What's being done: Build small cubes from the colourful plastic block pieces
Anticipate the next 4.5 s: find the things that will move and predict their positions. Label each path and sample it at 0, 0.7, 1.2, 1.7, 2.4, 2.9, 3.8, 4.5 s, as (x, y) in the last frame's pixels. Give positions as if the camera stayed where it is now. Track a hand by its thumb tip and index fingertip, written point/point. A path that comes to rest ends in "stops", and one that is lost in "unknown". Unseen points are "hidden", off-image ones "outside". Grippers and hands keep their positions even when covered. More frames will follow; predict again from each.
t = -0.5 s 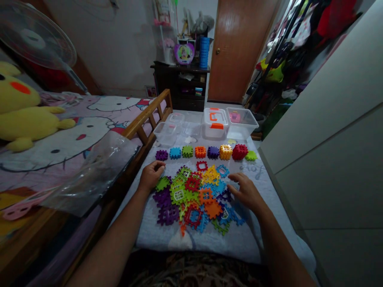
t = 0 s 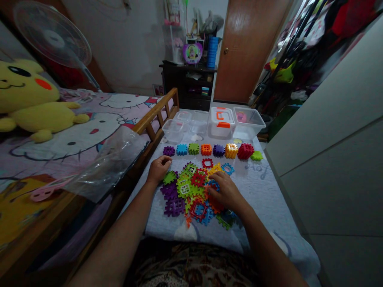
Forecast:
red square piece with white window: (199, 179) (221, 172) (226, 174) stops
red square frame piece: (199, 210) (199, 210) (199, 210) (199, 209) hidden hidden (227, 170) (227, 171)
right hand: (209, 187)/(207, 181) (220, 178)/(221, 169) (215, 191)/(215, 188) (203, 201)/(205, 203) (221, 182)/(222, 185) (215, 188)/(217, 182) (227, 177)/(228, 169) (226, 179)/(226, 169)

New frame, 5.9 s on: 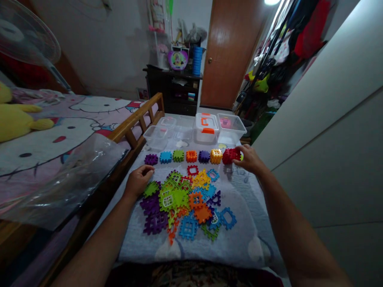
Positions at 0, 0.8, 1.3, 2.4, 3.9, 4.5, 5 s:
light blue square frame piece: (210, 191) (210, 191) (210, 191) (210, 191) (207, 191) (227, 179) (221, 186)
right hand: (232, 161)/(233, 152) (232, 157)/(230, 150) (233, 158)/(230, 151) (231, 167)/(229, 161) (213, 192)/(209, 190) (231, 180)/(229, 174) (218, 187)/(215, 181)

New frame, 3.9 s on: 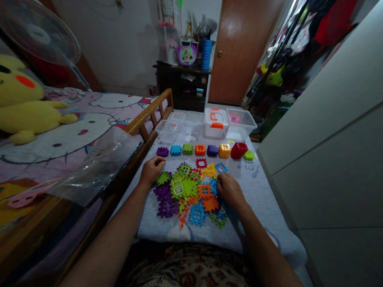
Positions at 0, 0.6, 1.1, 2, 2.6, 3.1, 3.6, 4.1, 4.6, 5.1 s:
light blue square frame piece: (215, 183) (235, 174) (229, 179) hidden hidden (233, 180) stops
light blue solid square piece: (211, 184) (211, 184) (211, 184) (217, 183) (217, 181) (233, 178) stops
right hand: (221, 184)/(217, 183) (240, 173)/(237, 168) (226, 180)/(223, 175) (218, 181)/(217, 177) (219, 184)/(217, 186) (239, 174)/(237, 170) (233, 179)/(237, 176) (229, 181)/(235, 177) (231, 182)/(235, 175) (233, 184)/(236, 176)

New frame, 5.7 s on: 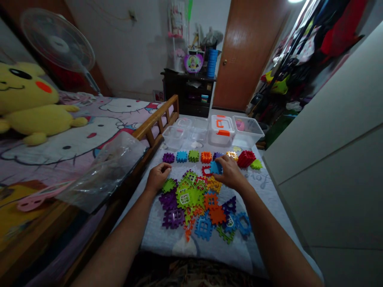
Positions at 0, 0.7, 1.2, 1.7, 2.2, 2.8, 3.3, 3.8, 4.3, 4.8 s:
light blue square frame piece: (215, 168) (180, 155) stops
light blue solid square piece: (215, 167) (180, 154) stops
right hand: (215, 174)/(215, 163) (181, 159)/(182, 151) (180, 160)/(182, 153) (181, 160)/(182, 152) (205, 167)/(203, 159) (230, 187)/(227, 180) (209, 183)/(204, 180) (205, 184)/(202, 179) (206, 181)/(201, 179) (212, 179)/(206, 178)

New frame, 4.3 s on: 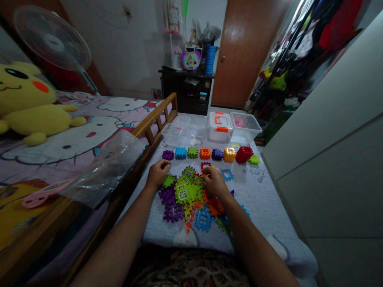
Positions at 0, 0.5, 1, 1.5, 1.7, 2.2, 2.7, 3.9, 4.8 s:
red square piece with white window: (200, 177) (207, 179) (218, 181) (229, 183) (231, 184) hidden hidden (232, 186) (232, 185)
red square frame piece: (205, 166) (205, 166) (205, 166) (205, 166) (205, 166) (205, 166) (205, 166) (232, 184) (232, 183)
right hand: (205, 176)/(200, 174) (211, 175)/(205, 174) (214, 176)/(208, 175) (233, 177)/(232, 178) (236, 179)/(234, 182) (219, 170)/(215, 169) (208, 167)/(205, 164) (235, 186)/(236, 179) (229, 183)/(235, 178)

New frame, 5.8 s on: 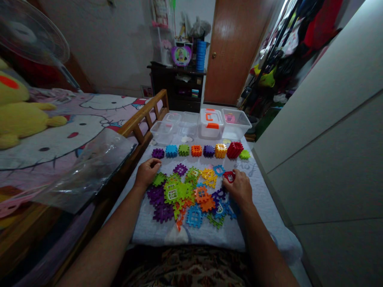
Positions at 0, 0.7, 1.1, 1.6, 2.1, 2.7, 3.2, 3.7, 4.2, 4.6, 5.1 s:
red square piece with white window: (229, 177) (232, 177) (232, 177) (233, 177) (240, 143) (239, 143) stops
red square frame piece: (229, 176) (232, 176) (232, 176) (233, 176) (240, 142) stops
light blue square frame piece: (219, 170) (219, 170) (219, 170) (219, 170) (219, 170) (219, 170) (219, 170) (219, 170) (224, 170) (224, 171) (229, 172)
right hand: (226, 178)/(232, 171) (235, 183)/(230, 169) (234, 182)/(228, 172) (234, 181)/(230, 172) (240, 149)/(237, 141) (240, 150)/(235, 143) (242, 150)/(242, 140) (224, 177)/(218, 165) (230, 168)/(228, 175) (229, 173)/(226, 166) (237, 170)/(232, 165)

